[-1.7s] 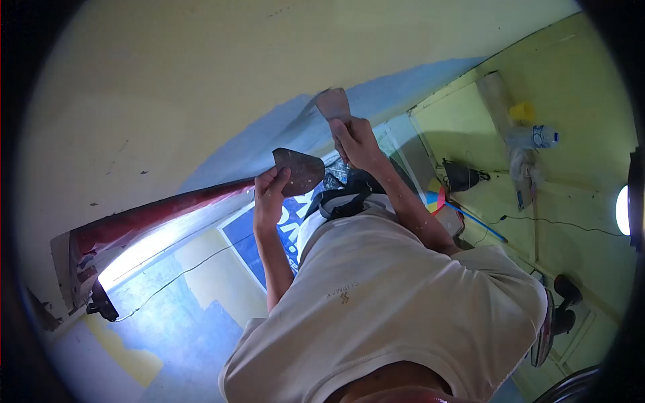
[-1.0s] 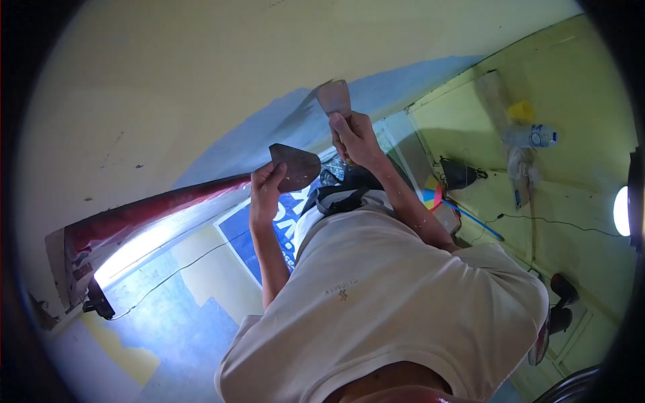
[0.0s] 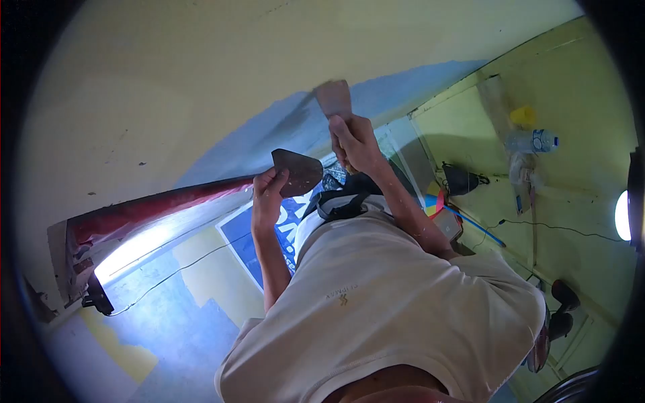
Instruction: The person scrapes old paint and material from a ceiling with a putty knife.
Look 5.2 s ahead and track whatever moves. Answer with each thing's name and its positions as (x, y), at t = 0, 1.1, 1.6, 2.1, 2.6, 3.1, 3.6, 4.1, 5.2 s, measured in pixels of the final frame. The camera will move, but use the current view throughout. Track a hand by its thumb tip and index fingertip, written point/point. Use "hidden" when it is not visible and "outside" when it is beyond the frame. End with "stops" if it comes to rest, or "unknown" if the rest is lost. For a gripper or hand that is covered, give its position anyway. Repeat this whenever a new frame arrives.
putty knife with yellow handle: (337, 108) (335, 111) (331, 109) (334, 109) (332, 109) (330, 109) (327, 110) (323, 112) (333, 111)
right hand: (334, 115)/(335, 136) (333, 120)/(337, 140) (329, 115)/(335, 142) (328, 119)/(333, 141) (329, 116)/(335, 145) (325, 117)/(330, 139) (323, 123)/(329, 143) (318, 121)/(326, 142) (326, 117)/(331, 140)

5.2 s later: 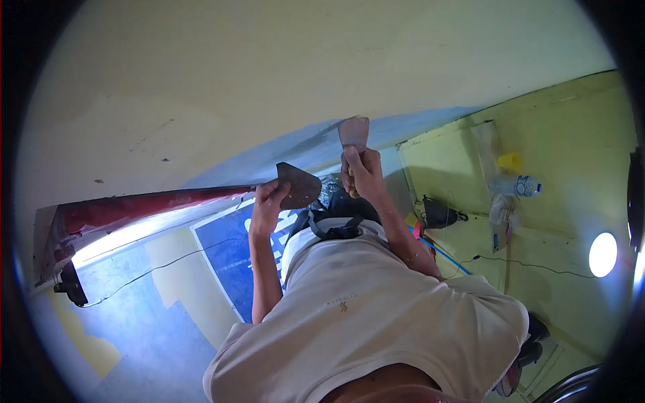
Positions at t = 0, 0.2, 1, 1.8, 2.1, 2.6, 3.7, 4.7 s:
putty knife with yellow handle: (354, 141) (355, 139) (353, 140) (354, 140) (350, 141) (334, 143) (344, 139) (346, 134)
left hand: (287, 184)/(294, 182) (288, 185)/(296, 183) (283, 195)/(290, 195) (291, 196)/(296, 194) (294, 194)/(300, 191) (297, 195)/(298, 192) (295, 197)/(300, 196) (292, 199)/(298, 194)
right hand: (348, 146)/(346, 168) (350, 146)/(346, 167) (348, 145)/(350, 169) (346, 146)/(349, 169) (344, 146)/(346, 170) (328, 153)/(335, 177) (338, 146)/(341, 171) (339, 143)/(340, 167)

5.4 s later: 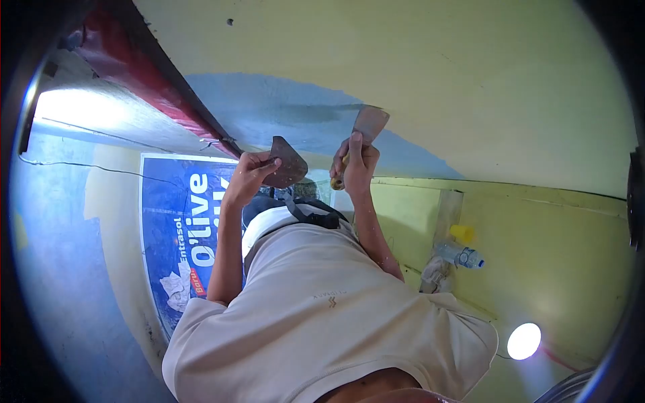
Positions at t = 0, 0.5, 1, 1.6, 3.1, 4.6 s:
putty knife with yellow handle: (367, 129) (365, 130) (365, 128) (365, 123) (349, 122) (360, 135)
wide dark metal scraper blade: (286, 163) (282, 163) (282, 163) (283, 162) (245, 165) (258, 152)
left hand: (280, 161)/(286, 160) (274, 159)/(280, 158) (276, 161)/(283, 160) (277, 160)/(283, 159) (230, 160)/(236, 159) (243, 146)/(250, 147)
right hand: (358, 134)/(342, 155) (356, 131)/(341, 151) (357, 132)/(340, 154) (356, 129)/(340, 149) (345, 132)/(329, 146) (353, 145)/(340, 161)

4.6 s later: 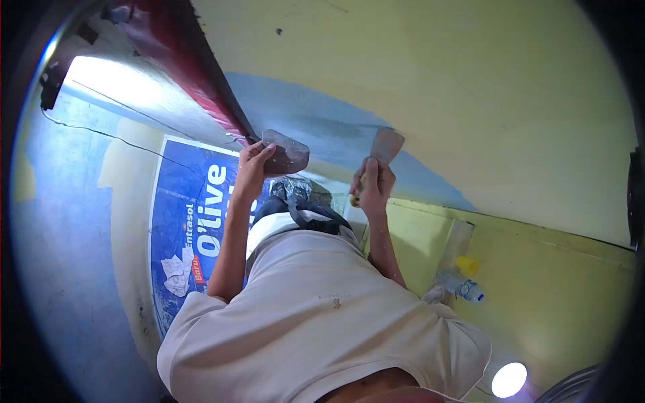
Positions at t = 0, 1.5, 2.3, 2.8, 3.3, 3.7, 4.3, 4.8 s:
putty knife with yellow handle: (383, 152) (291, 123) (302, 121) (306, 125) (354, 156) (389, 175) (396, 175) (394, 171)
wide dark metal scraper blade: (285, 153) (229, 173) (244, 165) (249, 165) (259, 161) (277, 159) (288, 168) (306, 171)
left hand: (272, 144)/(278, 147) (226, 183)/(228, 172) (240, 174)/(243, 163) (244, 175)/(249, 165) (251, 161)/(259, 155) (268, 154)/(276, 152) (279, 163)/(285, 161) (298, 165)/(302, 166)
right hand: (376, 160)/(361, 174) (279, 134)/(271, 148) (291, 135)/(278, 149) (296, 139)/(284, 153) (346, 168)/(336, 172) (384, 181)/(368, 179) (393, 177)/(378, 182) (393, 175)/(375, 182)

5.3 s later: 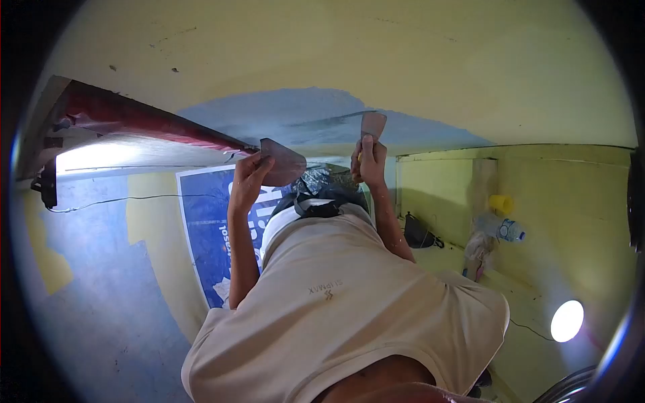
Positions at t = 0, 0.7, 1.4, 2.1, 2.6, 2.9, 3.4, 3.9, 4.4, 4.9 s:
putty knife with yellow handle: (371, 131) (373, 128) (370, 127) (368, 124) (369, 124) (369, 124) (371, 119) (372, 120) (366, 120) (366, 118)
right hand: (371, 136)/(358, 155) (370, 133)/(357, 150) (367, 131)/(356, 150) (363, 129)/(352, 149) (363, 129)/(352, 147) (362, 128)/(353, 148) (361, 122)/(352, 144) (365, 124)/(355, 145) (358, 126)/(347, 148) (359, 124)/(349, 147)

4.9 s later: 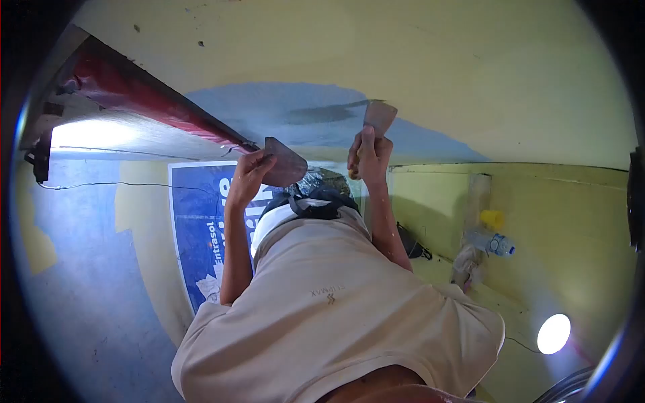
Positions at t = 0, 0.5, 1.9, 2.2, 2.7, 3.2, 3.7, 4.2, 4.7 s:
putty knife with yellow handle: (377, 123) (378, 125) (381, 129) (374, 124) (370, 119) stops
wide dark metal scraper blade: (284, 163) (279, 163) (269, 160) (275, 162) (284, 164) (285, 166) (293, 164) stops
left hand: (273, 158)/(277, 160) (269, 159)/(274, 161) (258, 155)/(264, 158) (263, 158)/(269, 160) (273, 159)/(279, 156) (276, 163)/(282, 159) (284, 161)/(289, 159) (286, 163)/(291, 161) (282, 159)/(287, 160)
right hand: (370, 128)/(357, 150) (371, 128)/(358, 150) (373, 134)/(362, 154) (366, 128)/(355, 151) (362, 123)/(353, 148) (352, 122)/(348, 148) (355, 124)/(349, 147) stops

